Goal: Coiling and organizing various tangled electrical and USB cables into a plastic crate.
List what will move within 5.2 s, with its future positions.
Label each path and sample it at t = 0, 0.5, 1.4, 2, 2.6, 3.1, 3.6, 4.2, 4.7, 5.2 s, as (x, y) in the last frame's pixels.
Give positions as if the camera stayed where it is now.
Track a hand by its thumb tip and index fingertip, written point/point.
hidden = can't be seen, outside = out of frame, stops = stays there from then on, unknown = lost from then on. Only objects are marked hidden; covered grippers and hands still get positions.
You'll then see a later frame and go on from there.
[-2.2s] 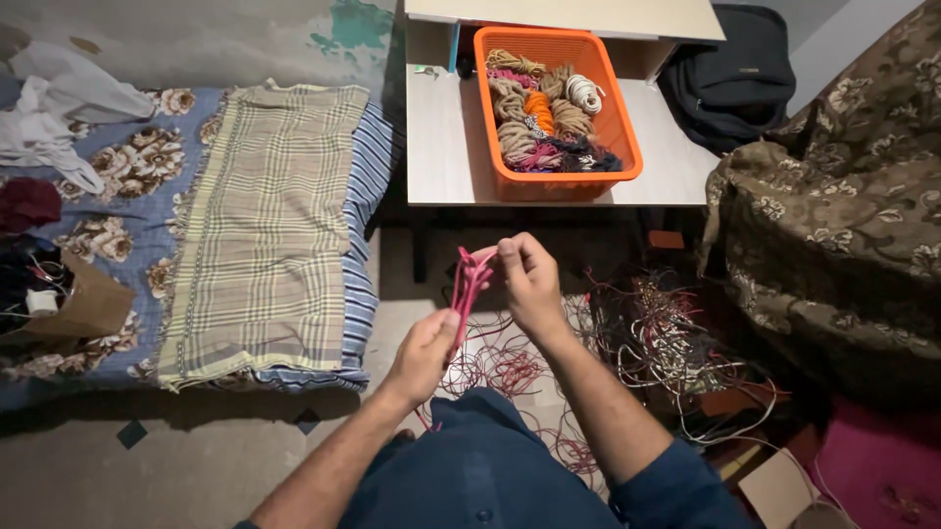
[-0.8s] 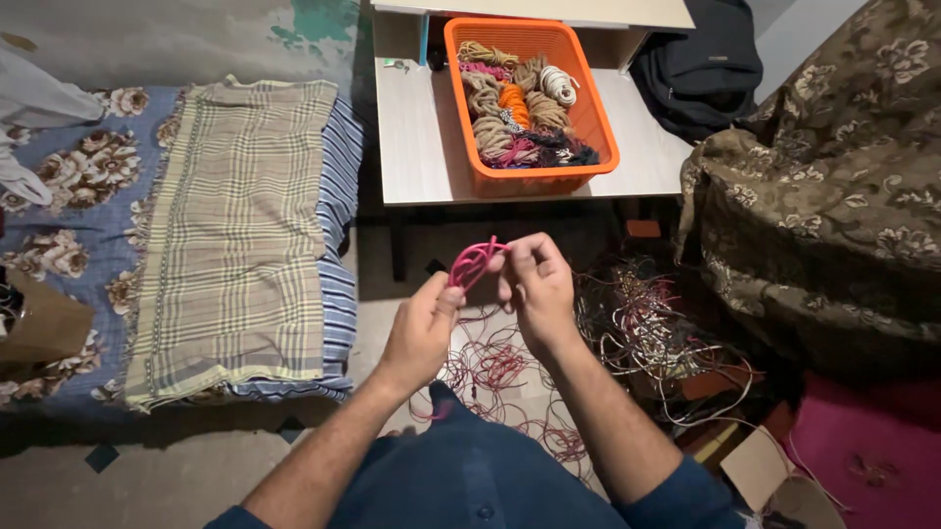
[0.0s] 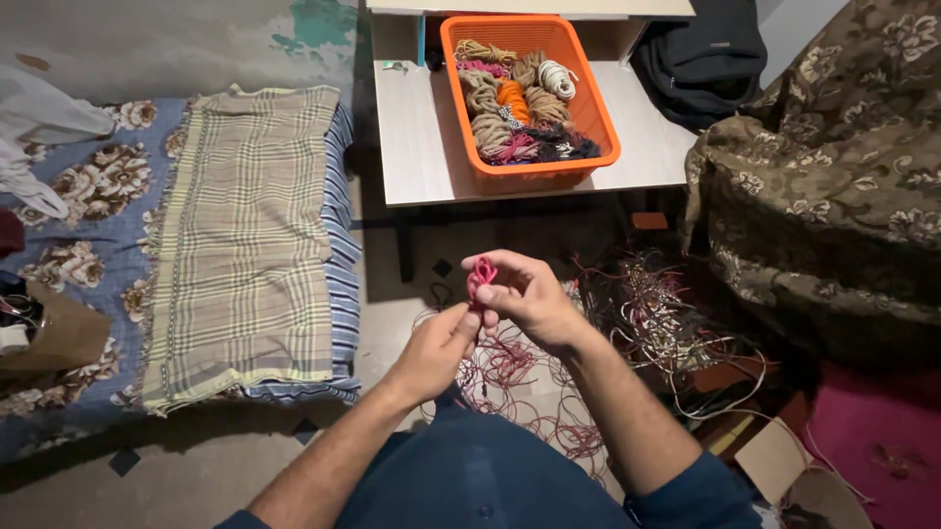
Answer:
pink-red cable: (481, 279) (487, 272) (484, 294) (490, 293) (489, 330) (468, 302) (394, 263) (430, 351) (432, 369) (449, 312)
left hand: (477, 313)/(491, 326) (478, 300)/(495, 307) (464, 309)/(456, 322) (490, 315)/(487, 315) (499, 338)/(504, 330) (455, 317)/(465, 349) (387, 277)/(400, 303) (429, 346)/(430, 359) (414, 374)/(415, 369) (451, 329)/(448, 346)
right hand: (481, 294)/(471, 261) (482, 276)/(478, 264) (510, 295)/(508, 292) (502, 266)/(509, 258) (515, 252)/(502, 258) (502, 256)/(463, 255) (416, 348)/(421, 341) (421, 338)/(421, 315) (434, 374)/(442, 377) (470, 340)/(470, 308)

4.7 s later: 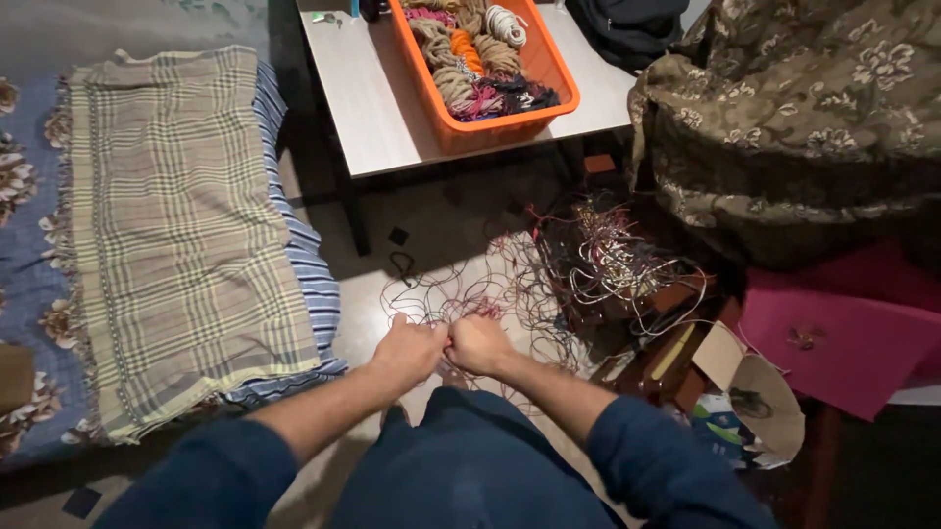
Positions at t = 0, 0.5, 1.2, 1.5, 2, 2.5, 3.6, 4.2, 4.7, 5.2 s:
pink-red cable: (447, 341) (451, 290) (467, 273) (471, 221) (524, 69) hidden hidden hidden (518, 63) (518, 63)
long thin red cable: hidden hidden hidden hidden hidden (476, 259) (415, 289) (425, 194) (457, 171) (576, 181)
left hand: (431, 349)/(430, 344) (465, 299)/(465, 316) (467, 256)/(459, 260) (482, 180)/(471, 182) (470, 163)/(474, 126) (413, 283)/(407, 274) (418, 305)/(414, 308) (428, 247)/(434, 254) (438, 199)/(443, 203) (551, 203)/(553, 205)
right hand: (450, 345)/(458, 347) (494, 307)/(497, 276) (485, 259)/(491, 258) (476, 216)/(479, 218) (522, 76)/(538, 54) (502, 235)/(507, 232) (427, 305)/(419, 299) (442, 195)/(437, 179) (471, 192)/(476, 182) (585, 175)/(580, 179)

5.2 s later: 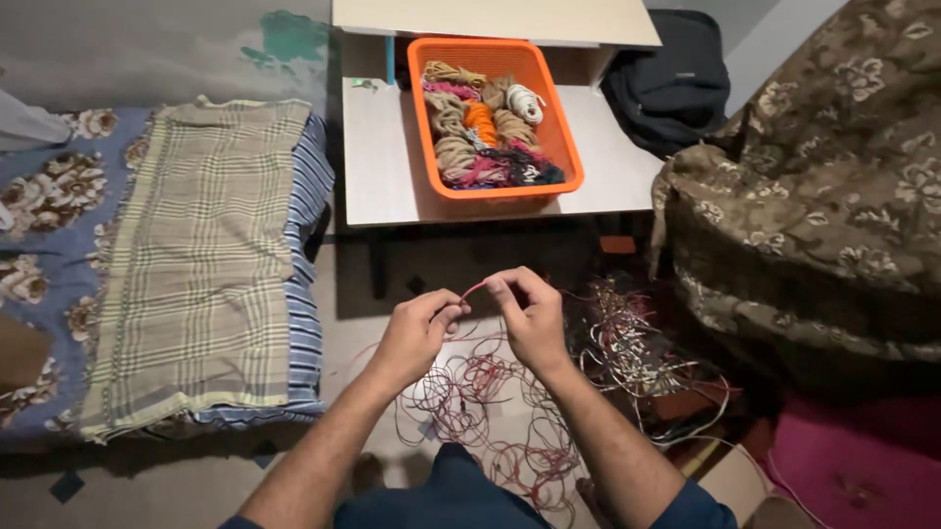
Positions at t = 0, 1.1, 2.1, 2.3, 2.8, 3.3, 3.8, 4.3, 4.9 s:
long thin red cable: (473, 289) (481, 320) (447, 286) (443, 288) (420, 308) (417, 335) (407, 327) (444, 294) (400, 280)
left hand: (457, 307)/(464, 308) (469, 251)/(474, 231) (381, 259)/(403, 272) (411, 274)/(421, 292) (381, 271)/(401, 291) (398, 276)/(403, 293) (370, 260)/(390, 271) (433, 298)/(466, 296) (404, 273)/(414, 280)
right hand: (494, 282)/(493, 284) (495, 337)/(471, 351) (504, 368)/(495, 358) (472, 325)/(466, 293) (434, 322)/(430, 318) (415, 358)/(417, 342) (422, 348)/(420, 334) (458, 325)/(438, 317) (437, 360)/(434, 360)

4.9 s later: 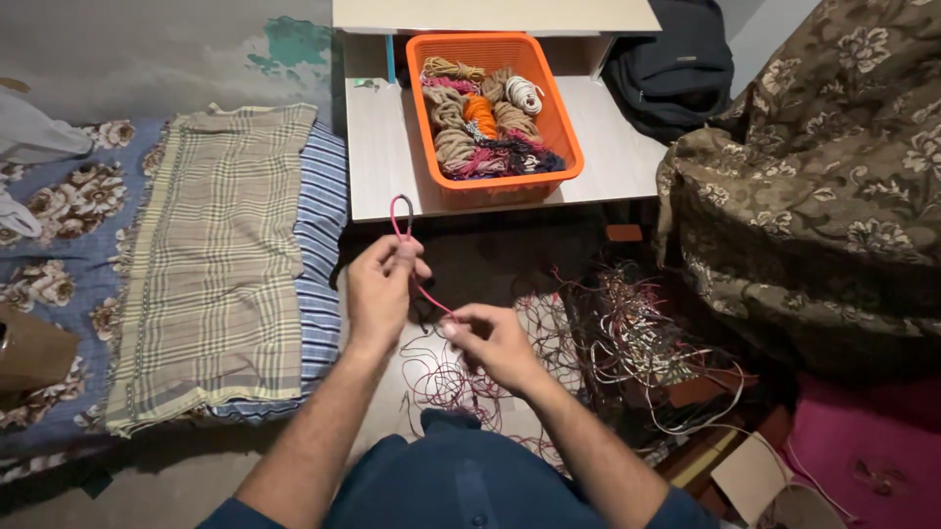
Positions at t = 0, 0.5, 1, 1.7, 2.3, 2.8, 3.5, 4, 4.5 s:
long thin red cable: (407, 250) (477, 290) (493, 310) (467, 320) (362, 236) (424, 296) (434, 296) (430, 298) (413, 275)
left hand: (411, 244)/(421, 251) (467, 309)/(467, 308) (494, 317)/(488, 321) (467, 326)/(469, 329) (359, 245)/(366, 263) (412, 311)/(413, 321) (437, 312)/(442, 328) (427, 302)/(439, 334) (408, 290)/(420, 290)
right hand: (446, 330)/(443, 331) (499, 275)/(492, 272) (523, 245)/(498, 274) (479, 243)/(480, 300) (427, 343)/(427, 345) (444, 262)/(438, 266) (436, 258)/(443, 263) (437, 257)/(441, 260) (432, 261)/(405, 241)

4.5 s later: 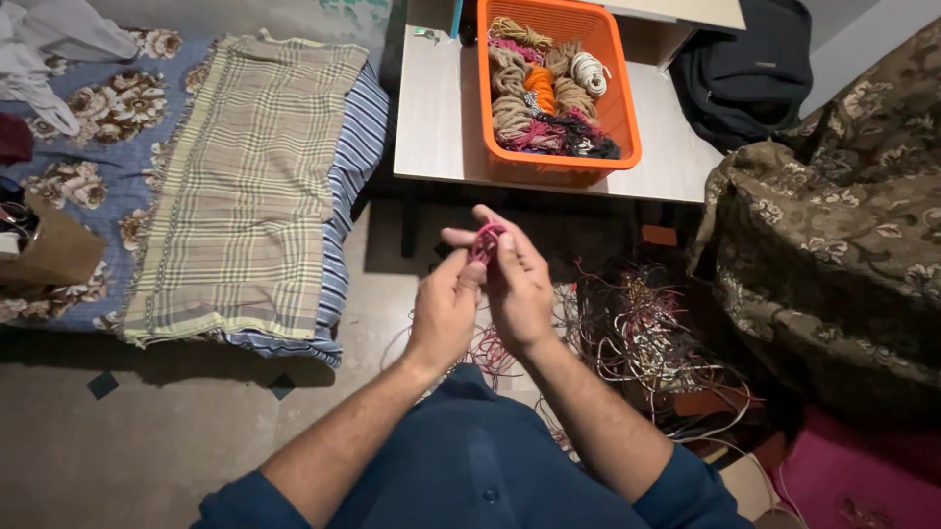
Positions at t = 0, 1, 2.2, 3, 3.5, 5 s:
long thin red cable: (485, 245) (504, 216) (521, 272) (521, 295) (524, 299) (507, 295)
left hand: (479, 260)/(487, 262) (502, 231)/(515, 256) (515, 283)/(516, 286) (510, 297)/(510, 292) (525, 310)/(524, 312) (492, 320)/(485, 344)
right hand: (509, 235)/(481, 209) (531, 246)/(505, 250) (538, 243)/(527, 235) (550, 217)/(526, 244) (565, 222)/(540, 244) (529, 304)/(529, 284)

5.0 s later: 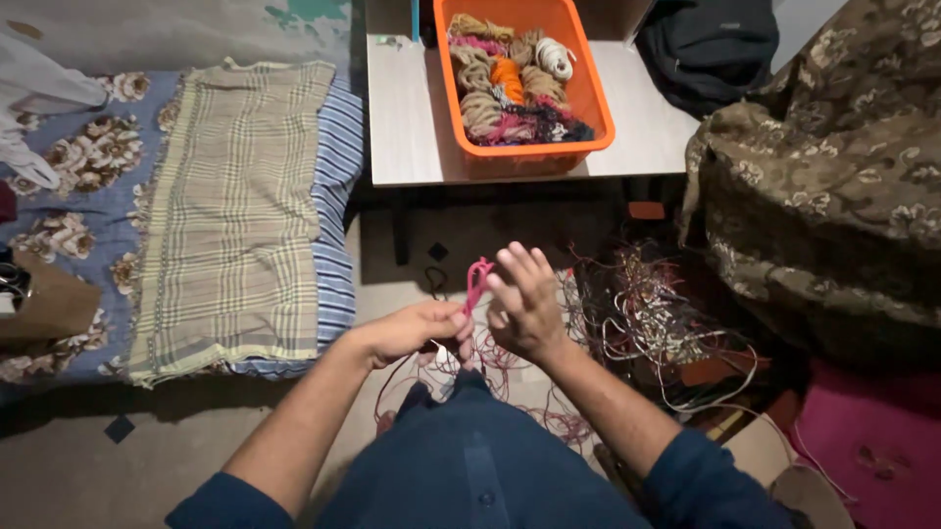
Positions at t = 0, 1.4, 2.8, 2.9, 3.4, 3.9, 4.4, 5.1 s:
long thin red cable: (475, 288) (390, 210) (373, 289) (353, 292) (266, 311) (123, 285) (166, 303) (225, 280)
left hand: (465, 316)/(462, 340) (387, 229)/(394, 245) (380, 297)/(374, 300) (367, 304)/(366, 301) (265, 333)/(262, 328) (101, 297)/(117, 299) (156, 318)/(149, 311) (228, 304)/(247, 317)
right hand: (498, 295)/(491, 275) (451, 297)/(452, 303) (364, 216)/(391, 261) (345, 227)/(359, 267) (256, 242)/(268, 291) (229, 344)/(227, 351) (203, 317)/(207, 303) (227, 269)/(239, 259)

